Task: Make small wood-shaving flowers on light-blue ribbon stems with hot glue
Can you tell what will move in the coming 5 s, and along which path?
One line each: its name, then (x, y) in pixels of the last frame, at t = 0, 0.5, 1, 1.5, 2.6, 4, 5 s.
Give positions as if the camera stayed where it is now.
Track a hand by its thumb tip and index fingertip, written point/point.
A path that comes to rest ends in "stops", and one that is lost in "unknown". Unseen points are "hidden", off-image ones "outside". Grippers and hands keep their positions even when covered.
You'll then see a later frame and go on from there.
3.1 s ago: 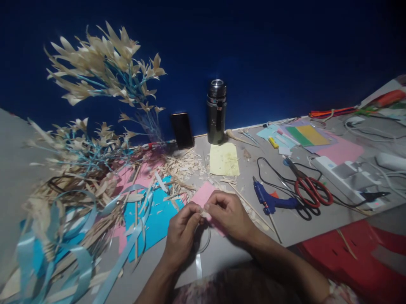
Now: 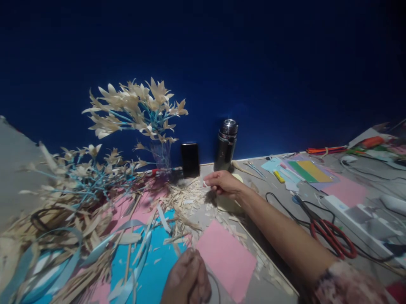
blue hot glue gun: (292, 252) (292, 252) (292, 252) (292, 252) (294, 248) (277, 264) (275, 263)
small wood-shaving flower on a wire stem: (190, 246) (211, 256) (218, 264) (215, 263) (237, 225) (234, 231) (235, 230)
wood-shaving petal: (206, 183) (226, 256) (223, 273) (224, 277) (241, 228) (238, 234) (239, 234)
left hand: (201, 256)/(196, 267) (216, 255)/(214, 256) (222, 265)/(213, 268) (223, 261)/(210, 263) (241, 219)/(231, 226) (237, 224)/(231, 232) (237, 225)/(230, 232)
right hand: (204, 184)/(204, 183) (227, 256)/(224, 239) (229, 278)/(222, 249) (226, 284)/(227, 286) (304, 255)/(290, 240) (286, 296)/(268, 270) (281, 290)/(271, 273)

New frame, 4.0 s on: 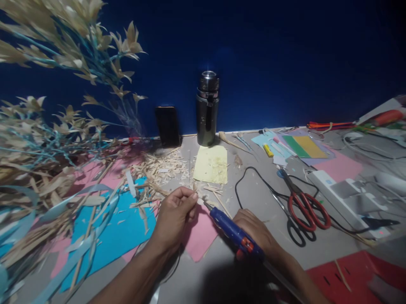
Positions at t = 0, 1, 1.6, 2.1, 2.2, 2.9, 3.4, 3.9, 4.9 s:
blue hot glue gun: (235, 232) (233, 232) (238, 232) (232, 233) (236, 235) (232, 193) (222, 189) stops
small wood-shaving flower on a wire stem: (197, 199) (198, 199) (197, 198) (196, 198) (196, 198) (195, 198) (203, 202) (204, 211) (211, 208)
wood-shaving petal: (201, 203) (202, 202) (200, 202) (200, 202) (199, 201) (198, 200) (207, 205) (206, 212) (212, 209)
left hand: (201, 193)/(194, 201) (200, 194)/(193, 201) (200, 193)/(193, 199) (199, 194)/(191, 200) (198, 193)/(191, 200) (198, 194)/(191, 198) (204, 200)/(199, 204) (209, 204)/(201, 205) (210, 205)/(204, 209)
right hand: (236, 262)/(231, 237) (232, 256)/(233, 239) (239, 257)/(238, 240) (232, 256)/(236, 242) (238, 259)/(239, 243) (239, 201)/(239, 200) (214, 202)/(211, 206) (207, 211)/(199, 215) (221, 204)/(216, 208)

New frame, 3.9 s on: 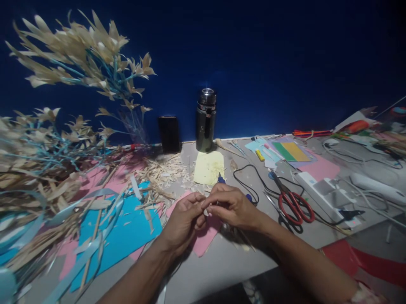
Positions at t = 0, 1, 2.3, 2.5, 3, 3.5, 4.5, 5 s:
small wood-shaving flower on a wire stem: (207, 207) (212, 204) (212, 207) (213, 208) (213, 206) (214, 207) (218, 211) (213, 209)
wood-shaving petal: (208, 208) (214, 205) (213, 207) (213, 208) (214, 207) (214, 208) (219, 212) hidden
left hand: (211, 200)/(204, 203) (212, 202)/(206, 206) (213, 205)/(210, 210) (214, 207)/(212, 210) (213, 204)/(209, 212) (215, 207)/(212, 213) (214, 214)/(213, 216) (208, 214)/(208, 220)
right hand: (209, 207)/(202, 210) (221, 200)/(217, 204) (219, 201)/(218, 207) (219, 202)/(219, 207) (221, 204)/(218, 204) (220, 201)/(219, 209) (220, 215)/(219, 215) (218, 214)/(217, 218)

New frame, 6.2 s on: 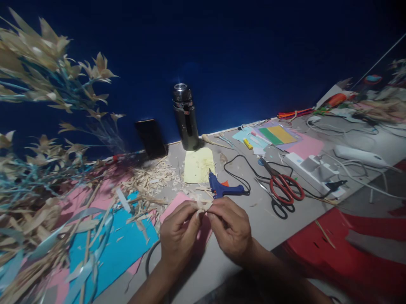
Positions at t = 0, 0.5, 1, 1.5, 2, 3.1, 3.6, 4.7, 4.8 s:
small wood-shaving flower on a wire stem: (203, 207) (202, 208) (191, 200) (184, 204) (184, 202) (179, 213) (185, 224) (168, 217) (169, 219)
left hand: (197, 211)/(204, 216) (196, 209)/(199, 215) (185, 205)/(189, 208) (175, 209)/(181, 206) (177, 205)/(180, 203) (174, 210)/(176, 216) (178, 218)/(182, 223) (164, 217)/(168, 214) (164, 218)/(170, 215)
right hand: (213, 214)/(203, 214) (210, 211)/(203, 211) (197, 205)/(191, 204) (194, 205)/(190, 205) (195, 198)/(193, 206) (198, 202)/(194, 210) (194, 217)/(193, 226) (227, 193)/(224, 181) (227, 192)/(225, 182)

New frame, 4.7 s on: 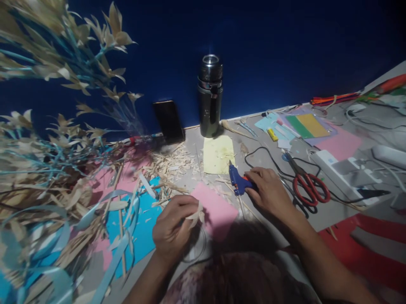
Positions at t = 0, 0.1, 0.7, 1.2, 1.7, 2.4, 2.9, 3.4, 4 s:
blue hot glue gun: (239, 181) (238, 182) (242, 191) stops
small wood-shaving flower on a wire stem: (199, 214) (200, 216) (205, 218) (218, 221) (220, 216) (209, 218) (212, 230) (216, 246) (210, 229)
left hand: (193, 212)/(200, 212) (194, 213)/(202, 213) (199, 212)/(203, 220) (209, 216)/(216, 218) (211, 216)/(218, 220) (201, 216)/(207, 223) unknown
right hand: (248, 187)/(245, 175) (249, 187)/(247, 176) (251, 212)/(245, 215) (225, 218)/(224, 223) (224, 217)/(224, 220) (223, 199)/(222, 201) (210, 211)/(213, 215) (213, 212)/(217, 217) (207, 215)/(210, 218)

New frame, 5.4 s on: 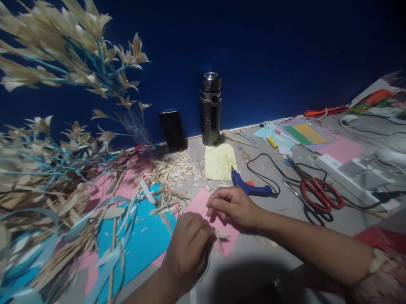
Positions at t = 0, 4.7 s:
small wood-shaving flower on a wire stem: (219, 237) (192, 209)
left hand: (210, 237)/(219, 240) (190, 206)/(192, 216)
right hand: (209, 205)/(209, 211) (182, 157)/(184, 161)

